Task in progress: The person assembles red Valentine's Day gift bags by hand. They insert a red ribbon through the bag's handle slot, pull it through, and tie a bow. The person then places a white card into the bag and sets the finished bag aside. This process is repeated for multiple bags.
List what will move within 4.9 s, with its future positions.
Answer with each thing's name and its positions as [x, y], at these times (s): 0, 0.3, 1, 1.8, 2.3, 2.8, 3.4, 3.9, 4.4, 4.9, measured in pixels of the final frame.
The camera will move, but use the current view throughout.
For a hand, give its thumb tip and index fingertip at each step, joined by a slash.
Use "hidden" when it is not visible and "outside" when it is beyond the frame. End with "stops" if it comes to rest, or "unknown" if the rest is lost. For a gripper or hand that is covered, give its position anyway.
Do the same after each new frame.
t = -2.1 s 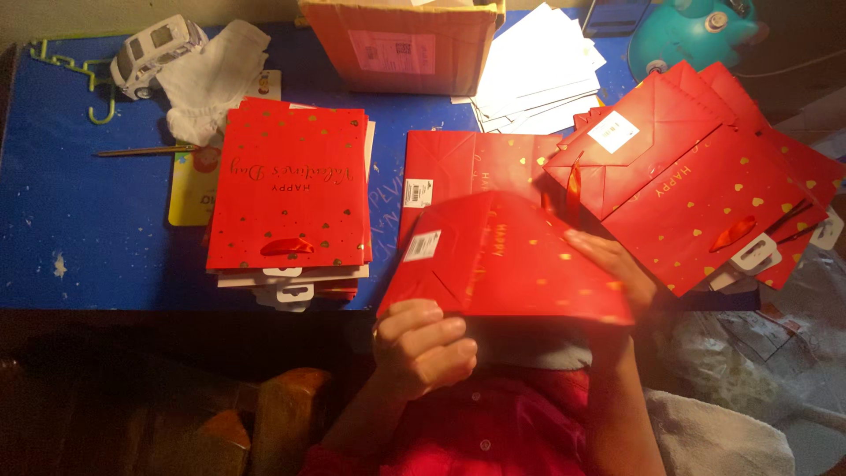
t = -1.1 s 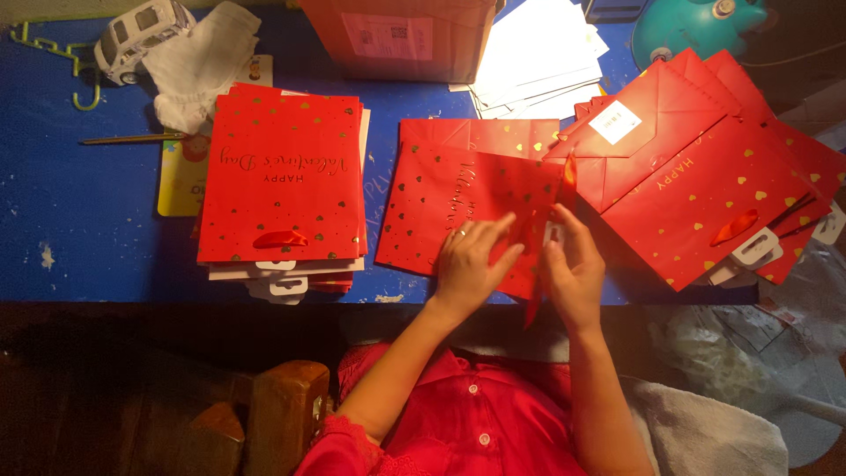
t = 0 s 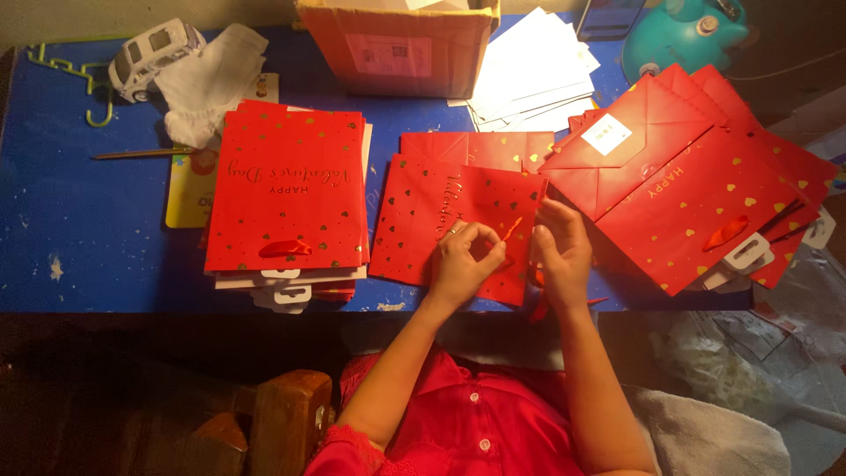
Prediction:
red satin ribbon: [509, 233] [507, 227] [502, 227] [496, 227] [490, 224] [497, 220] [498, 211] [493, 213] [489, 229] [497, 228]
left hand: [503, 243]/[493, 243] [516, 232]/[508, 221] [510, 232]/[507, 222] [511, 227]/[498, 212] [488, 216]/[481, 216] [511, 223]/[502, 216] [521, 223]/[508, 208] [519, 224]/[504, 207] [510, 216]/[499, 214] [498, 226]/[503, 216]
right hand: [539, 227]/[542, 205] [536, 232]/[533, 213] [540, 228]/[527, 215] [521, 238]/[522, 223] [524, 232]/[524, 224] [527, 233]/[525, 223] stops

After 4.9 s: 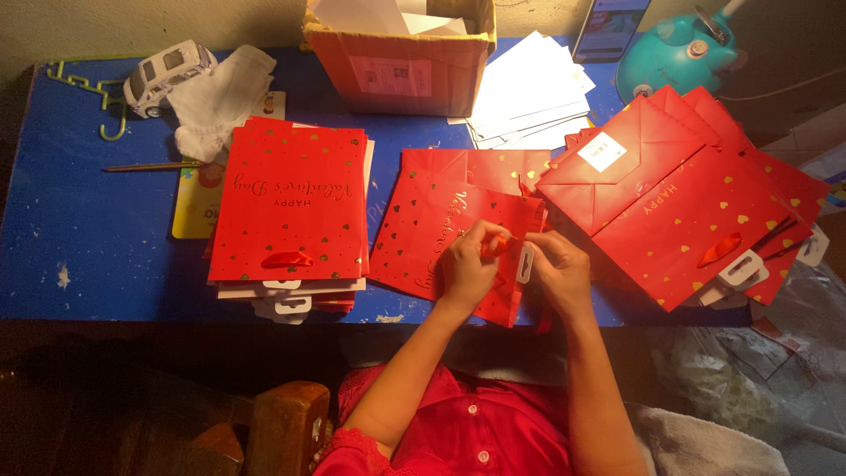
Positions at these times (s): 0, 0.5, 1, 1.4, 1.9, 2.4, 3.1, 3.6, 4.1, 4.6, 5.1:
red Valentine's gift bag: [455, 246] [455, 247] [455, 246] [452, 245] [453, 245] [454, 245] [440, 254] [440, 256] [439, 253] [438, 248] [441, 244]
red satin ribbon: [496, 245] [499, 244] [495, 240] [499, 244] [501, 246] [473, 263] [461, 251] [461, 251] [461, 251] [450, 236] [449, 233]
left hand: [497, 242]/[501, 232] [516, 241]/[506, 235] [510, 235]/[499, 228] [511, 239]/[507, 236] [514, 244]/[512, 234] [466, 221]/[447, 201] [508, 409]/[507, 365] [513, 387]/[519, 341] [500, 406]/[513, 360] [495, 274]/[487, 255] [488, 269]/[493, 256]
right hand: [529, 245]/[526, 235] [528, 246]/[525, 236] [529, 246]/[526, 237] [525, 245]/[523, 237] [526, 245]/[527, 238] [527, 249]/[529, 236] [515, 263]/[516, 247] [513, 266]/[513, 254] [510, 263]/[511, 246] [510, 269]/[509, 248] [501, 273]/[505, 260]

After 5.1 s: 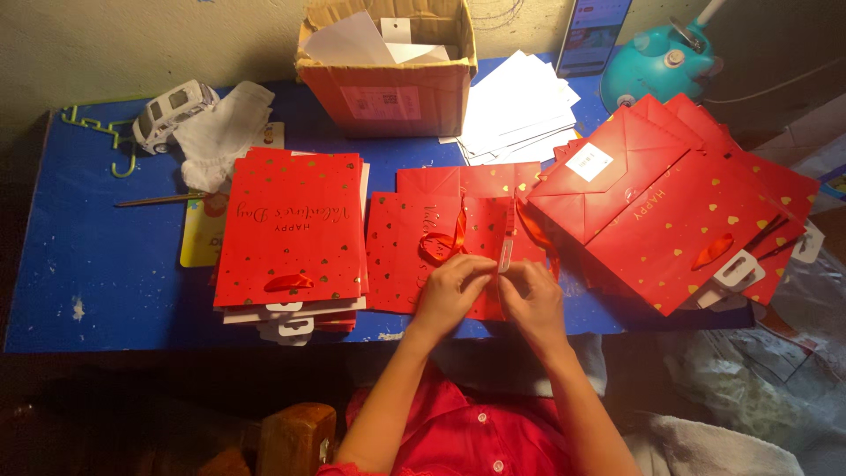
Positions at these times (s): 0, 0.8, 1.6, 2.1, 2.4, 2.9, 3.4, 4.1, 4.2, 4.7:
red satin ribbon: [446, 243] [457, 239] [443, 250] [439, 255] [427, 260] [413, 266] [410, 270] [415, 279] [414, 279] hidden
right hand: [502, 280]/[505, 267] [517, 268]/[519, 259] [511, 277]/[512, 271] [508, 276]/[506, 261] [525, 260]/[523, 253] [514, 273]/[516, 265] [511, 275]/[513, 260] [515, 269]/[519, 249] [512, 271]/[514, 253] [531, 256]/[532, 252]

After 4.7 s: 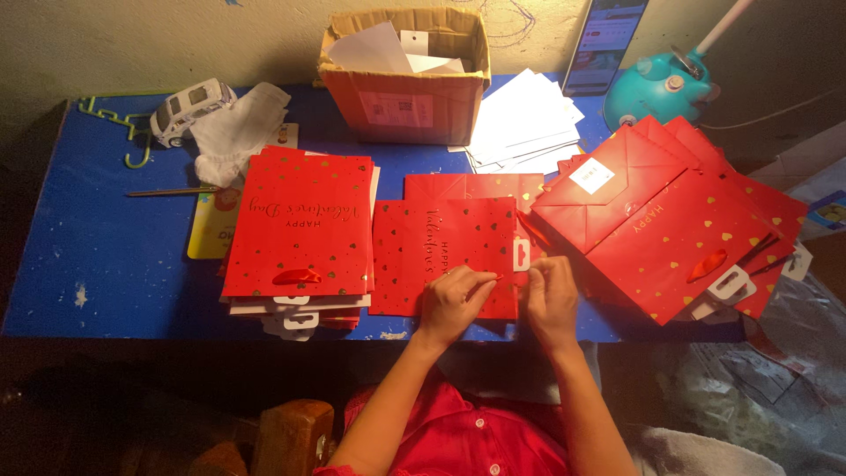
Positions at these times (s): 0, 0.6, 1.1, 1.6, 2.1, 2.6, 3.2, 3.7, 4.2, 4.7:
right hand: [531, 266]/[533, 263] [518, 279]/[518, 268] [512, 283]/[512, 267] [516, 280]/[519, 260] [523, 275]/[524, 266] [516, 282]/[516, 272] stops

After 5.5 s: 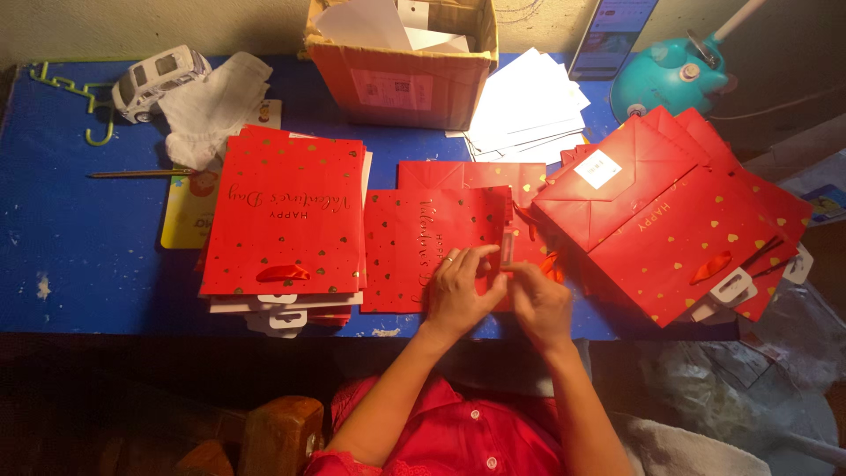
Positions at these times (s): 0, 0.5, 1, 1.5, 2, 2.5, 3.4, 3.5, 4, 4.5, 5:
red Valentine's gift bag: [436, 251] [439, 249] [450, 237] [479, 269] [546, 252] [551, 261] [469, 234] [461, 237] stops
left hand: [502, 276]/[493, 247] [474, 270]/[462, 228] [481, 285]/[478, 255] [477, 271]/[460, 250] [511, 238]/[517, 227] [496, 193]/[507, 188] [487, 308]/[483, 287] [462, 281]/[457, 259] [441, 241]/[434, 220] [444, 243]/[433, 214] [437, 232]/[429, 222]
right hand: [519, 278]/[514, 265] [555, 274]/[564, 248] [507, 288]/[513, 242] [549, 261]/[550, 244] [532, 294]/[531, 287] [510, 280]/[506, 274] [520, 228]/[514, 219] [504, 233]/[498, 225] [488, 237]/[484, 229] [485, 246]/[481, 228] [473, 240]/[476, 224]

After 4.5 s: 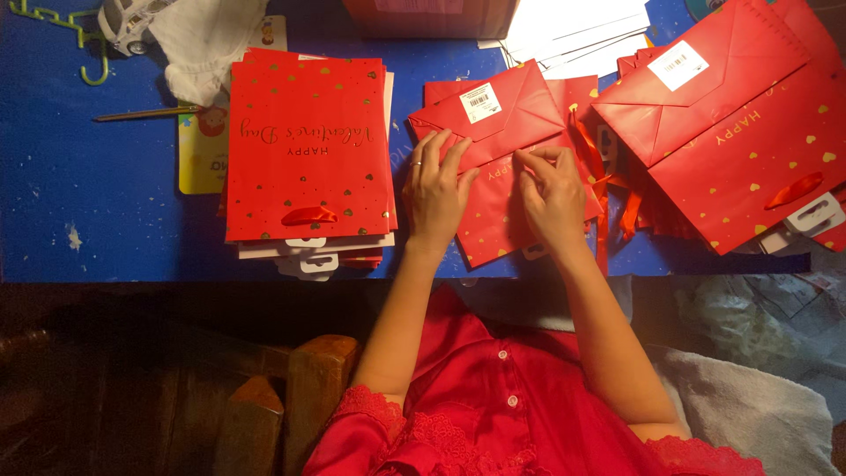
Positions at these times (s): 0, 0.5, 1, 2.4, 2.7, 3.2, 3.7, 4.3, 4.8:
red Valentine's gift bag: [500, 163] [497, 159] [499, 159] [506, 161] [506, 160] [499, 155] [518, 138] [557, 152] [573, 167]
left hand: [476, 171]/[465, 139] [469, 160]/[459, 148] [469, 164]/[462, 151] [466, 157]/[462, 151] [471, 158]/[466, 153] [516, 243]/[511, 192] [519, 144]/[509, 146] [491, 73]/[509, 59] [498, 111]/[515, 97]
right hand: [524, 173]/[519, 152] [510, 167]/[513, 149] [505, 149]/[511, 154] unknown

